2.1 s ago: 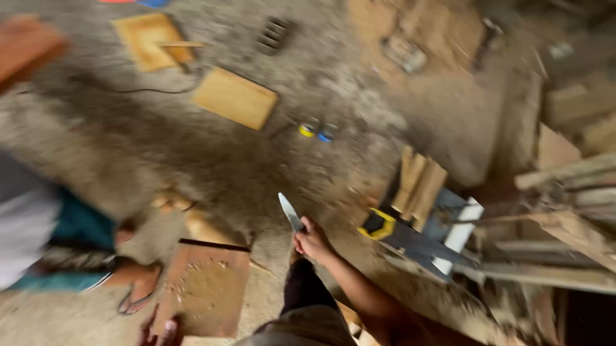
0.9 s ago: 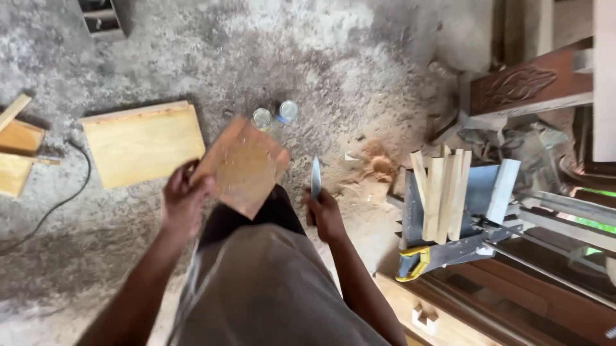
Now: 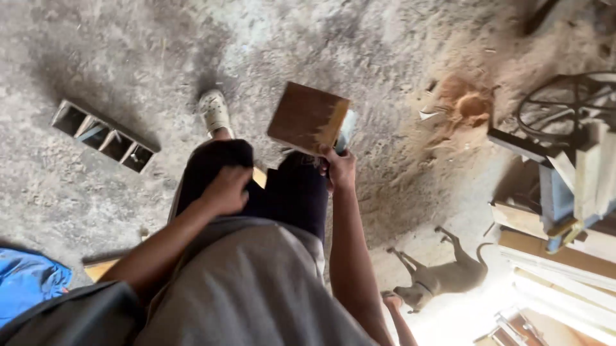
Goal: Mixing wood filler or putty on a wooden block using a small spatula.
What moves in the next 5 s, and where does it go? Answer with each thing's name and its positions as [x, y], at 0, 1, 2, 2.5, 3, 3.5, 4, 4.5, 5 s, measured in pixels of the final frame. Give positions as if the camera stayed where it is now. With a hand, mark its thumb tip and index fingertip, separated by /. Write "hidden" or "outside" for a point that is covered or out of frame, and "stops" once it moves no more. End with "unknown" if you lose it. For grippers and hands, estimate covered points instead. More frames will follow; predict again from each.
square wooden block: [308, 119] [125, 120] [131, 259] [138, 272] [115, 240] [152, 220] [166, 202] [140, 208] [126, 143]
small knife-like spatula: [344, 136] hidden [388, 128] [341, 132] [275, 139] [172, 148] [193, 150] [119, 179] [168, 150]
yellow and black can: [319, 159] [319, 159] [319, 159] [319, 159] [319, 159] [209, 161] [155, 126] [54, 197] [111, 192]
round metal can lid: [335, 166] [335, 166] [335, 166] [335, 166] [335, 166] [228, 163] [169, 128] [57, 206] [121, 198]
left hand: [249, 208]/[251, 189] [114, 135]/[80, 90] [126, 223]/[92, 222] [133, 238]/[101, 236] [133, 211]/[59, 217] [189, 212]/[148, 185] [152, 137]/[113, 92] [62, 205]/[6, 170] [107, 211]/[77, 173]
right hand: [327, 155]/[329, 161] [420, 134]/[426, 120] [384, 138]/[391, 130] [409, 87]/[418, 67] [294, 152]/[309, 115] [189, 163]/[166, 117] [196, 159]/[198, 155] [144, 191]/[127, 173] [167, 155]/[147, 138]

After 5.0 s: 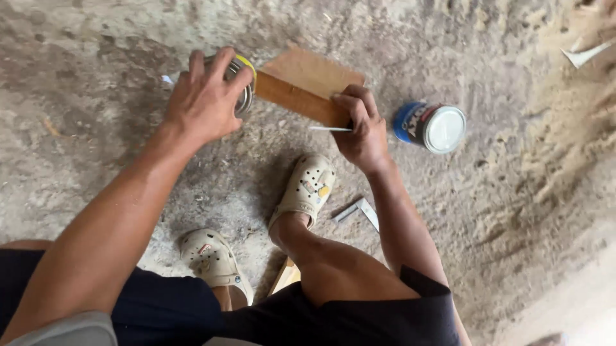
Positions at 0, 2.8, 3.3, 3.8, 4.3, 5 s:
square wooden block: [306, 86] [356, 135] stops
small knife-like spatula: [334, 129] [327, 166] [334, 139] [319, 139] [316, 134] [311, 141]
yellow and black can: [231, 84] [244, 147] [300, 123] [301, 122] [302, 122] [274, 114]
round metal can lid: [227, 86] hidden [199, 128] stops
right hand: [326, 128]/[331, 105] [334, 184]/[329, 170] [353, 152]/[346, 139] [344, 141]/[328, 133] [322, 147]/[321, 135] [318, 161]/[325, 150]

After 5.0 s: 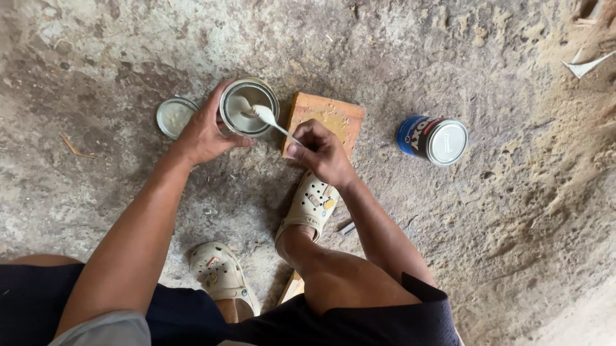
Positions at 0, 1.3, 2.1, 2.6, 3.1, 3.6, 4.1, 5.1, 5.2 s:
small knife-like spatula: [282, 131] [272, 137] [309, 142] [330, 146] [340, 137] [359, 132] [362, 136] [370, 137] [367, 143]
yellow and black can: [249, 107] [245, 108] [243, 107] [247, 105] [246, 103] [245, 105] [265, 101] [254, 100] [254, 100]
left hand: [251, 148]/[230, 77] [247, 151]/[226, 79] [245, 147]/[224, 77] [248, 142]/[227, 74] [248, 142]/[228, 74] [247, 142]/[226, 73] [256, 139]/[249, 72] [229, 161]/[224, 141] [257, 168]/[247, 147]
right hand: [288, 149]/[296, 140] [283, 157]/[278, 137] [315, 157]/[313, 146] [343, 164]/[335, 149] [356, 154]/[351, 138] [377, 141]/[364, 131] [373, 153]/[372, 143] [365, 154]/[371, 147] [364, 157]/[368, 154]

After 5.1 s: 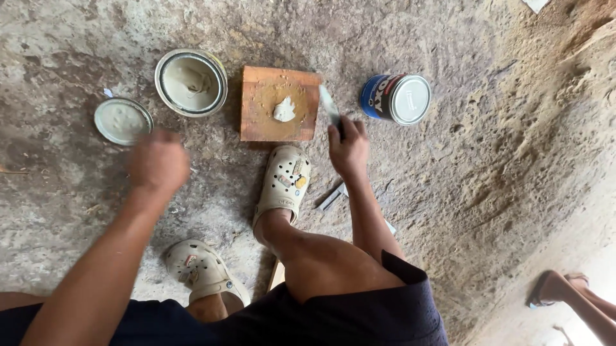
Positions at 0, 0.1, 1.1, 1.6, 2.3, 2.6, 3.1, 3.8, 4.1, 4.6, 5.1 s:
square wooden block: [280, 105] [280, 105] [296, 88] [296, 90] [291, 83] [294, 95] [290, 99] stops
small knife-like spatula: [331, 109] [330, 115] [319, 126] [329, 119] [311, 139] [326, 127] [287, 125] [253, 120] [242, 124] [213, 126] [226, 130]
yellow and black can: [192, 83] [192, 83] [192, 83] [192, 83] [192, 83] [192, 83] [209, 96] [220, 102] [221, 101] [194, 108] [195, 108]
left hand: [187, 157]/[176, 136] [218, 160]/[203, 139] [274, 104]/[264, 93] [273, 100]/[264, 88] [270, 104]/[247, 83] [272, 122]/[264, 104] [214, 138]/[183, 60] [231, 148]/[229, 92] [233, 145]/[219, 88] [206, 144]/[159, 85] [162, 154]/[102, 101]
right hand: [329, 128]/[334, 118] [328, 131]/[333, 126] [320, 150]/[325, 128] [330, 137]/[324, 143] [325, 161]/[326, 146] [337, 148]/[336, 130] [314, 135]/[305, 124] [261, 130]/[254, 120] [255, 131]/[257, 128] [241, 136]/[239, 134] [241, 152]/[245, 137]

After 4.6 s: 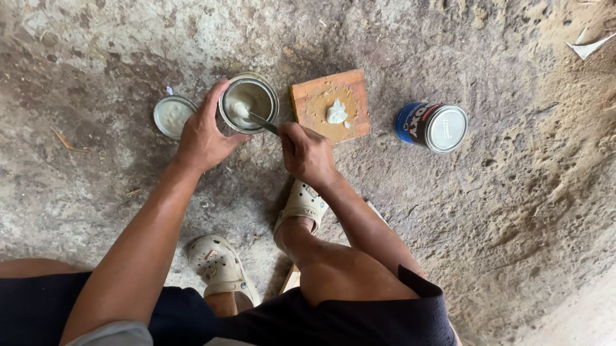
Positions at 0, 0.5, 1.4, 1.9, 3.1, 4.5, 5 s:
square wooden block: [331, 108] [331, 108] [331, 108] [331, 108] [333, 101] [343, 92] [346, 87]
small knife-like spatula: [263, 122] [272, 127] [264, 128] [295, 124] [361, 125] [365, 135] [341, 113]
yellow and black can: [248, 104] [284, 26] stops
round metal can lid: [174, 116] [182, 119] [151, 83] [233, 89] [285, 21] stops
left hand: [251, 138]/[223, 80] [207, 144]/[168, 89] [178, 93]/[125, 67] [237, 119]/[215, 91] [314, 152]/[320, 87] [317, 141]/[319, 60] [321, 140]/[322, 59]
right hand: [285, 134]/[284, 132] [283, 149]/[288, 136] [277, 149]/[273, 136] [307, 149]/[305, 137] [373, 149]/[364, 129] [362, 153]/[371, 138] [355, 149]/[351, 130]

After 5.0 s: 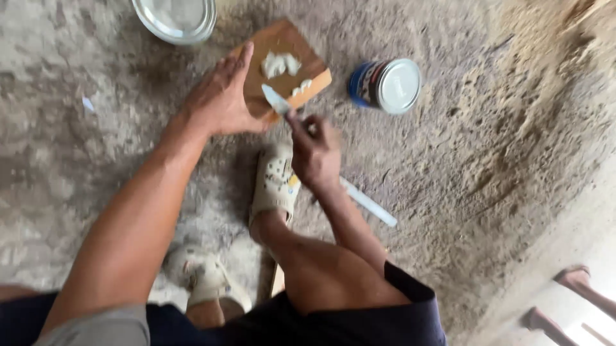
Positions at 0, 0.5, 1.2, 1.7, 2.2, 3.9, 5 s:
square wooden block: [279, 72] [278, 80] [274, 72] [282, 75] [277, 87] [276, 93] [276, 93]
small knife-like spatula: [279, 104] [284, 104] [295, 133] [306, 110] [332, 114] [415, 73] [328, 118]
yellow and black can: [176, 15] [176, 15] [176, 15] [176, 15] [176, 15] hidden [316, 16]
round metal can lid: [173, 12] [173, 12] [173, 12] [173, 12] [173, 12] hidden [327, 11]
blue epoxy can: [385, 85] [385, 85] [385, 85] [385, 85] [385, 85] [395, 74] [161, 109]
left hand: [266, 137]/[242, 46] [266, 139]/[245, 48] [271, 134]/[257, 58] [263, 130]/[249, 37] [272, 145]/[262, 69] unknown
right hand: [305, 140]/[294, 120] [315, 145]/[300, 121] [325, 147]/[318, 131] [320, 130]/[319, 110] [341, 136]/[344, 111] [381, 95]/[425, 74] [336, 129]/[337, 118]

